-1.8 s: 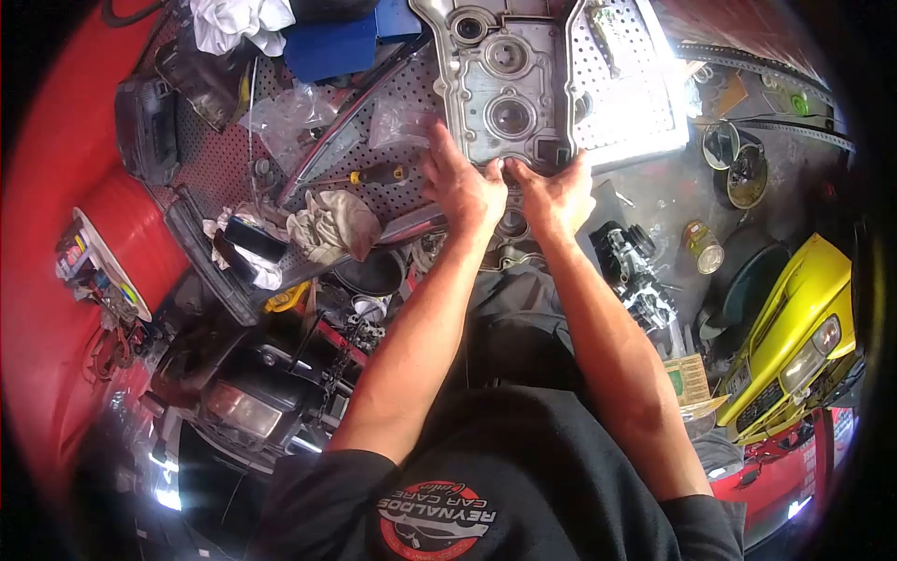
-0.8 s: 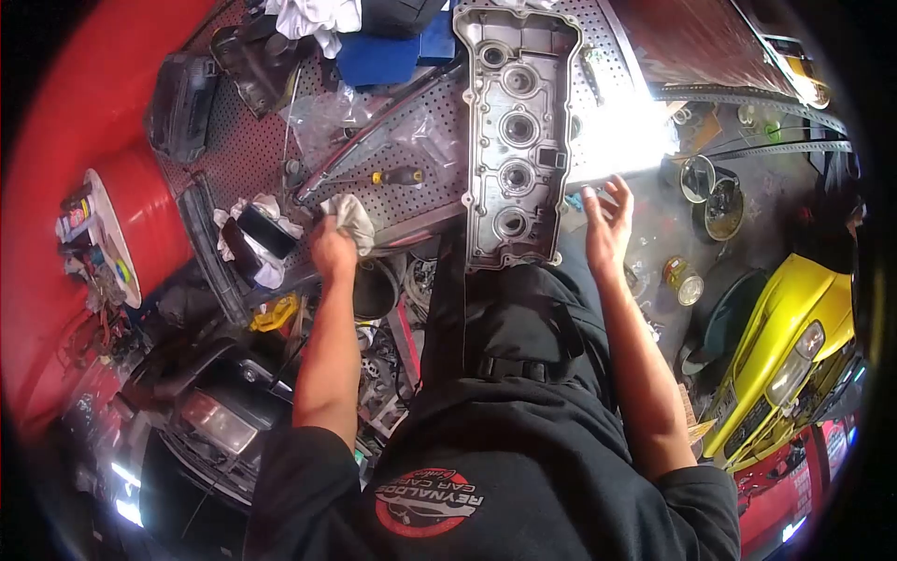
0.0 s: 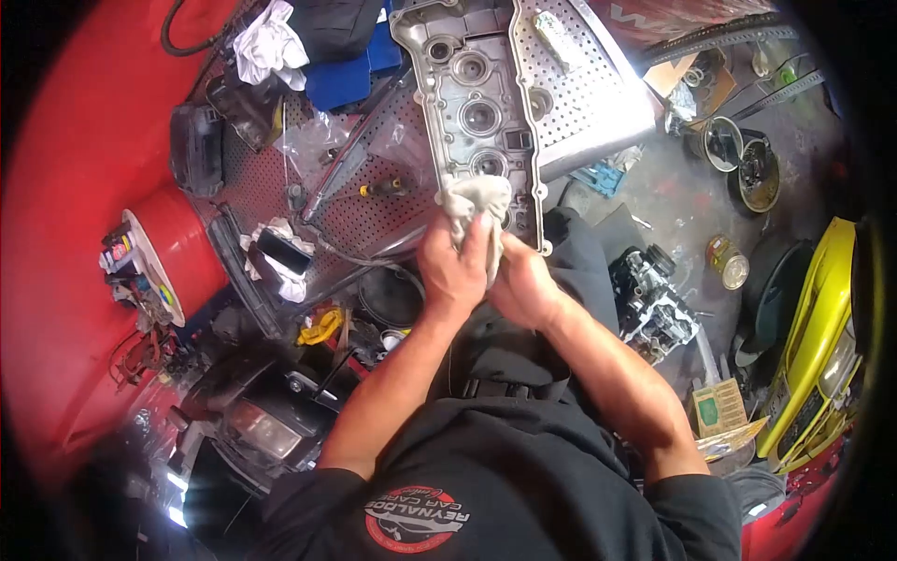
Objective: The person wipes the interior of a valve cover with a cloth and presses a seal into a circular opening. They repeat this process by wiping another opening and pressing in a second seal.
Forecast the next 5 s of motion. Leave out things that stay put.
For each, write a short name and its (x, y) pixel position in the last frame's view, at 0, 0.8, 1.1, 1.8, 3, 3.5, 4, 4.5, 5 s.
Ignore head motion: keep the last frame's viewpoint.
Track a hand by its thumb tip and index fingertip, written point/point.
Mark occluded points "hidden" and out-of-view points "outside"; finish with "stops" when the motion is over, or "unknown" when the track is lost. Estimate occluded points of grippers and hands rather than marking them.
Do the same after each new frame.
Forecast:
metal valve cover: (479, 126) (479, 125) (477, 125) (471, 128) (478, 132) (451, 139) (478, 121) (483, 122) (481, 128)
beige wiping cloth: (475, 208) (474, 157) (461, 174) (541, 254) (541, 230) (523, 259) (492, 198) (448, 188) (575, 288)
left hand: (483, 214)/(471, 197) (483, 180)/(488, 156) (485, 187)/(476, 180) (543, 259)/(540, 244) (446, 219)/(437, 215) (502, 249)/(498, 222) (490, 184)/(482, 148) (485, 205)/(489, 189) (575, 276)/(556, 260)
right hand: (472, 252)/(455, 220) (521, 217)/(527, 202) (522, 217)/(533, 201) (550, 244)/(556, 224) (518, 217)/(523, 204) (532, 258)/(521, 250) (514, 232)/(513, 217) (506, 234)/(509, 220) (594, 251)/(576, 245)

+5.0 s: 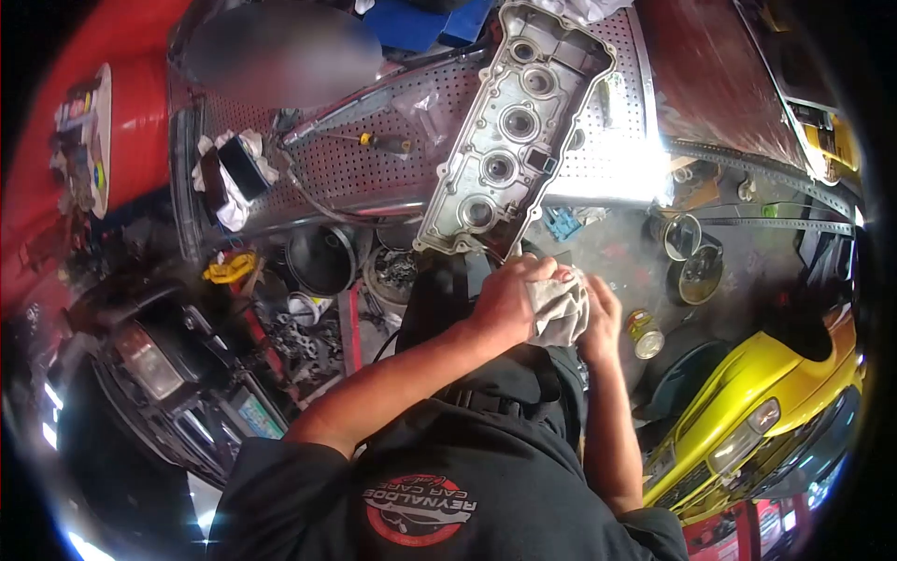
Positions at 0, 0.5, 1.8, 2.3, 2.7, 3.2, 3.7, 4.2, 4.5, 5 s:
beige wiping cloth: (556, 307) (537, 315) (487, 236) (482, 237) (478, 223) (474, 221) (464, 229) (482, 230) (478, 191) (492, 192)
left hand: (565, 297)/(550, 277) (516, 285)/(529, 280) (488, 191)/(488, 162) (484, 197)/(492, 172) (484, 183)/(490, 166) (483, 186)/(491, 169) (475, 184)/(474, 166) (494, 199)/(484, 186) (467, 209)/(470, 195) (481, 204)/(492, 188)
right hand: (586, 281)/(567, 270) (556, 293)/(547, 277) (502, 241)/(503, 223) stops

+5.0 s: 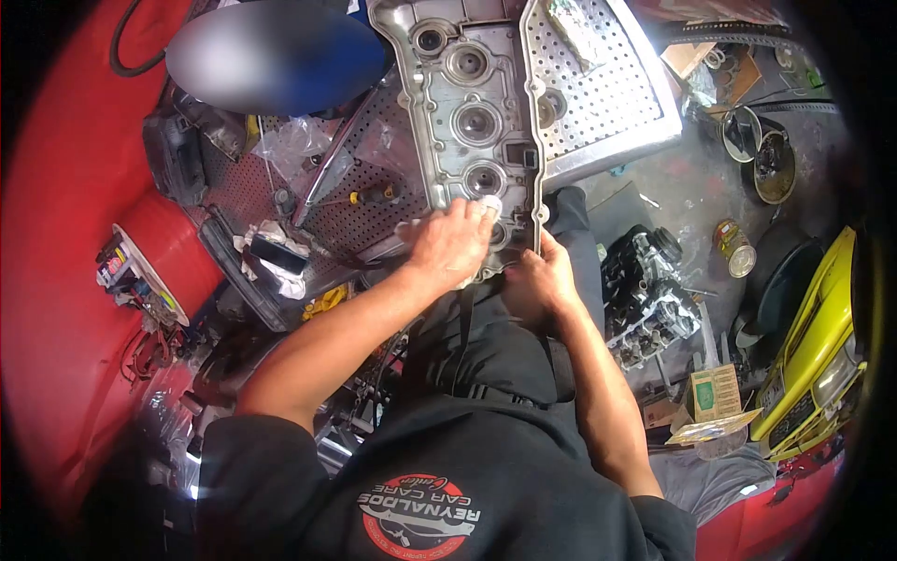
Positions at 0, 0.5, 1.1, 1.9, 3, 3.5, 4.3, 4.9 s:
metal valve cover: (478, 129) (478, 129) (421, 187) (492, 140) (502, 129) (499, 127) (494, 127) (487, 107)
beige wiping cloth: (485, 210) (450, 196) (574, 238) (508, 161) (488, 178) (472, 157) (490, 263) (496, 91)
left hand: (477, 230)/(483, 206) (466, 220)/(455, 203) (481, 289)/(450, 258) (459, 236)/(455, 235) (510, 221)/(513, 196) (480, 182)/(468, 167) (478, 281)/(482, 253) (516, 138)/(507, 100)
right hand: (521, 253)/(522, 218) (523, 254)/(517, 223) (580, 234)/(572, 214) (501, 194)/(480, 184) (533, 123)/(561, 106) (537, 125)/(555, 116) (537, 126)/(583, 90) (534, 204)/(560, 157)

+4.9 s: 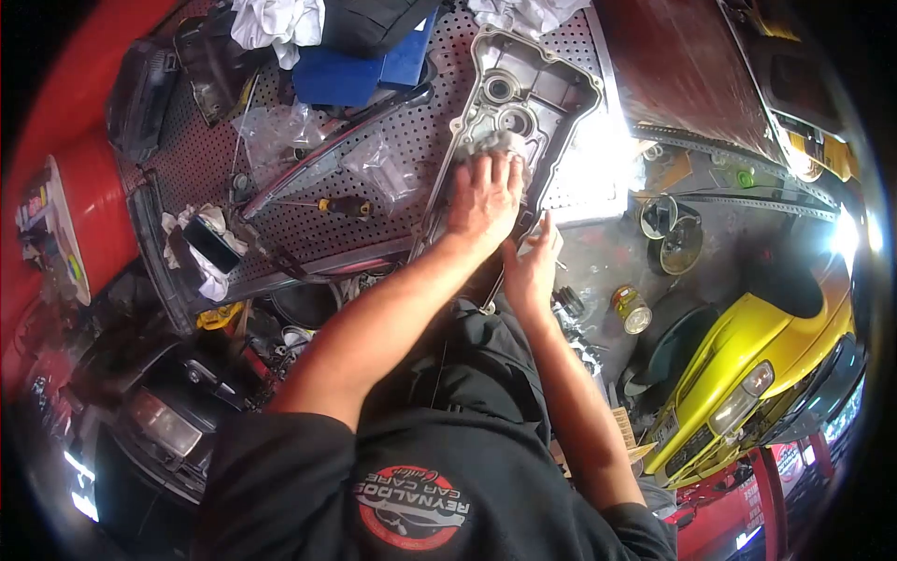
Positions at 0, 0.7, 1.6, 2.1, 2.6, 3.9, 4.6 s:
metal valve cover: (506, 161) (505, 176) (495, 187) (486, 220) (460, 226) (476, 175) (479, 173)
beige wiping cloth: (498, 147) (490, 157) (420, 249) (431, 290) (371, 283) (297, 223) (297, 223)
left hand: (512, 191)/(514, 159) (519, 202)/(523, 180) (442, 295)/(432, 286) (435, 343)/(442, 311) (371, 313)/(349, 306) (452, 228)/(423, 230) (456, 220)/(420, 226)
right hand: (507, 248)/(539, 214) (511, 251)/(535, 209) (506, 242)/(524, 221) (517, 263)/(546, 233) (469, 372)/(442, 355) (463, 236)/(516, 225) (459, 230)/(525, 230)

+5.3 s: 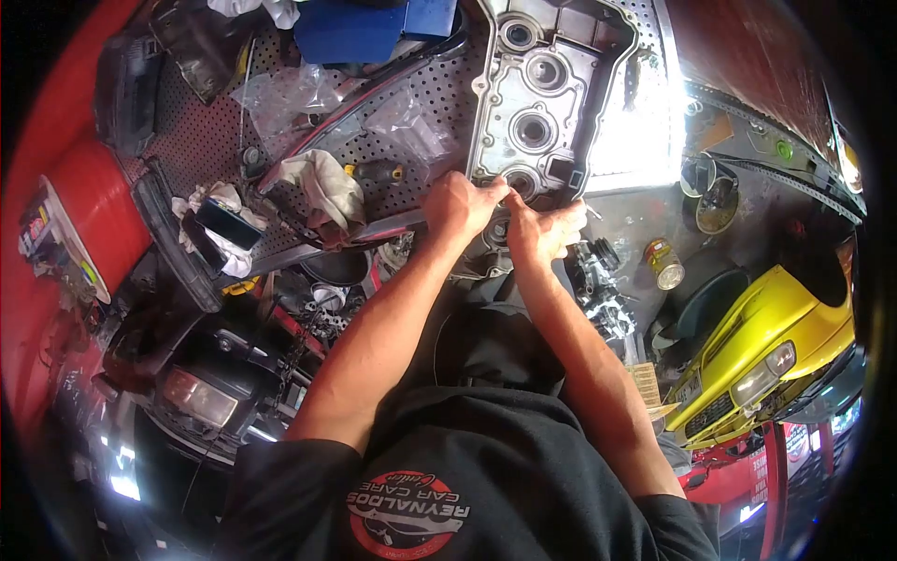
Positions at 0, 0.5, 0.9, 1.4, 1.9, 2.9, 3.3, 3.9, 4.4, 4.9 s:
silver sealant tube: (638, 80) (638, 80) (638, 80) (638, 80) (638, 80) (645, 73) (592, 200) (605, 370) (482, 332) (539, 333)
left hand: (505, 186)/(464, 196) (508, 177)/(464, 174) (495, 168)/(445, 152) (501, 241)/(503, 196) (511, 229)/(517, 172) (365, 219)/(354, 198) (404, 284)/(391, 255) (568, 358)/(567, 321) (464, 339)/(456, 313) (512, 338)/(519, 318)
right hand: (503, 193)/(578, 204) (522, 172)/(584, 185) (547, 186)/(577, 182) (593, 276)/(603, 265) (591, 265)/(603, 250) (625, 73)/(633, 75) (581, 203)/(586, 200) (596, 383)/(607, 349) (502, 352)/(502, 332) (564, 336)/(573, 315)

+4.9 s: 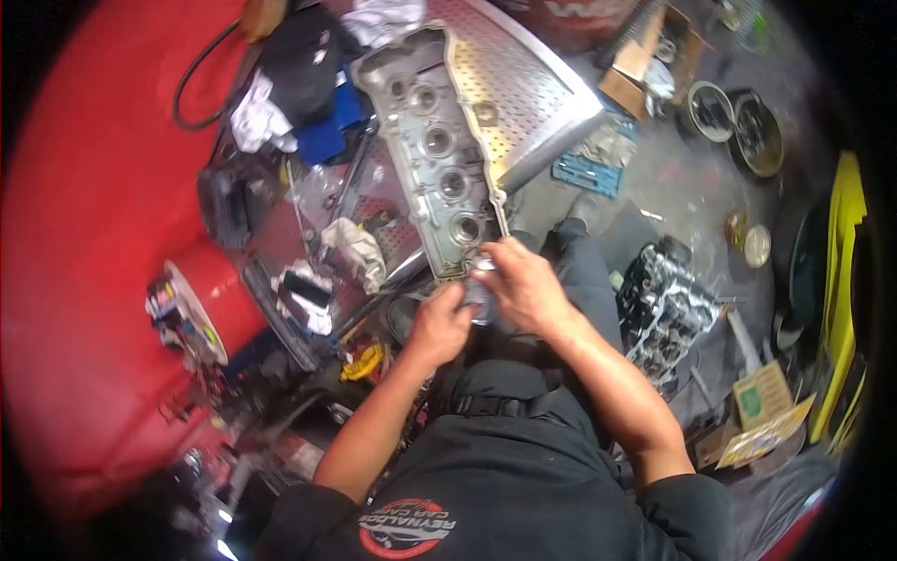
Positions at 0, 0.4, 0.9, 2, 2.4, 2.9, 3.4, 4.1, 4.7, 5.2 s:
silver sealant tube: (479, 288) (507, 273) (479, 248) (466, 225) (479, 216) (521, 70) (508, 74) stops
dark rubber ring seal: (485, 114) (485, 114) (485, 114) (485, 114) (485, 114) (485, 114) (489, 112) (443, 261) (356, 420) (352, 436)
left hand: (467, 304)/(470, 284) (503, 274)/(482, 235) (470, 250)/(462, 215) (448, 216)/(452, 177) (456, 217)/(466, 185) (422, 287)/(405, 253) (467, 378)/(438, 353) (402, 309)/(375, 277) (335, 427)/(291, 398) (357, 493)/(328, 442)
right hand: (482, 274)/(484, 251) (499, 261)/(493, 237) (490, 237)/(474, 215) (471, 217)/(453, 187) (482, 212)/(469, 184) (507, 74)/(508, 59) (503, 130)/(498, 119) (452, 268)/(451, 257) (361, 427)/(351, 411) (373, 426)/(346, 417)

